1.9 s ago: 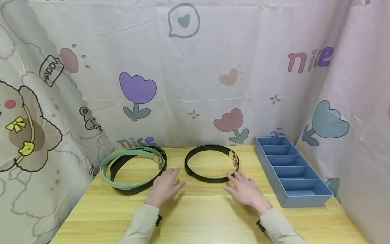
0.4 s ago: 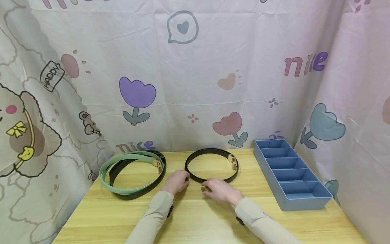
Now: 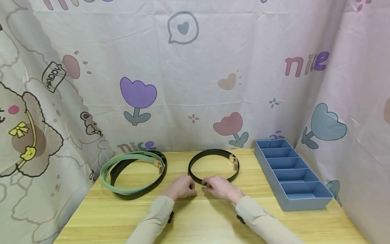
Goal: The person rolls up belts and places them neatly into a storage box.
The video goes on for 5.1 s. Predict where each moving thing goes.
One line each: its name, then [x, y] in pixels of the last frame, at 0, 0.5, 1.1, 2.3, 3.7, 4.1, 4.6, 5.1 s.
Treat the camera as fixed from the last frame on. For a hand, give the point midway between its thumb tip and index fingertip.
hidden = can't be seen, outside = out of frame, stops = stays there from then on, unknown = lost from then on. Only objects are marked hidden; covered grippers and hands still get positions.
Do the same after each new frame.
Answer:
black belt with gold buckle: [213, 167] [214, 168] [211, 168] [217, 171] stops
left hand: [190, 196] [194, 191] [182, 189] [186, 203] [202, 202] stops
right hand: [200, 189] [200, 182] [229, 176] [219, 170] [203, 202] stops

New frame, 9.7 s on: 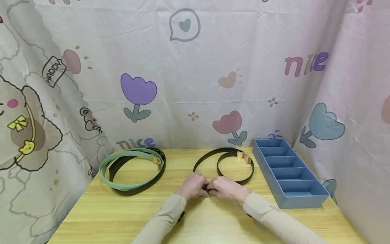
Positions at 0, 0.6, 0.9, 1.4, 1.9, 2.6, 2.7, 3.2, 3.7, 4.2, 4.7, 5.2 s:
black belt with gold buckle: [219, 167] [219, 168] [219, 168] [219, 168] [218, 168] [217, 170] [216, 169] [215, 170] [215, 171] stops

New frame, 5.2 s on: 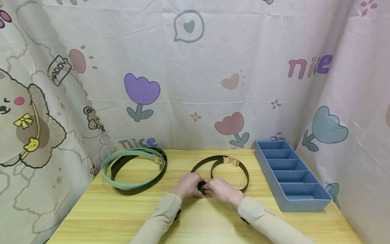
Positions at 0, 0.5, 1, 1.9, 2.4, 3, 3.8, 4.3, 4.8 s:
left hand: [200, 195] [199, 194] [199, 194] [190, 196] [180, 199] [193, 197] [196, 197] [196, 197] [195, 194]
right hand: [201, 195] [200, 194] [200, 193] [217, 179] [232, 177] [204, 189] [197, 197] stops

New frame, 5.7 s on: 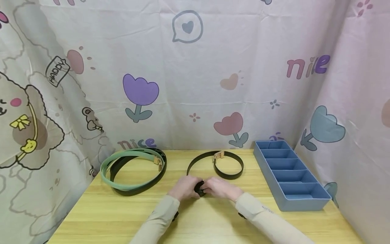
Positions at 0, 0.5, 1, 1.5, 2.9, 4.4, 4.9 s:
left hand: [196, 195] [199, 196] [199, 195] [198, 197] [197, 194] [197, 190] [197, 186]
right hand: [199, 196] [202, 195] [200, 195] [201, 195] [198, 192] [196, 189] [207, 177]

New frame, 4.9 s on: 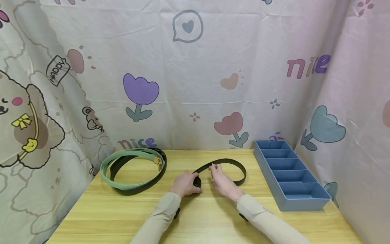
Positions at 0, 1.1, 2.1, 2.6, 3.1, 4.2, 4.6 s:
black belt with gold buckle: [215, 172] [207, 170] [206, 173] stops
left hand: [197, 186] [194, 192] [194, 199] [195, 198] [198, 194] stops
right hand: [207, 177] [219, 174] [194, 198] stops

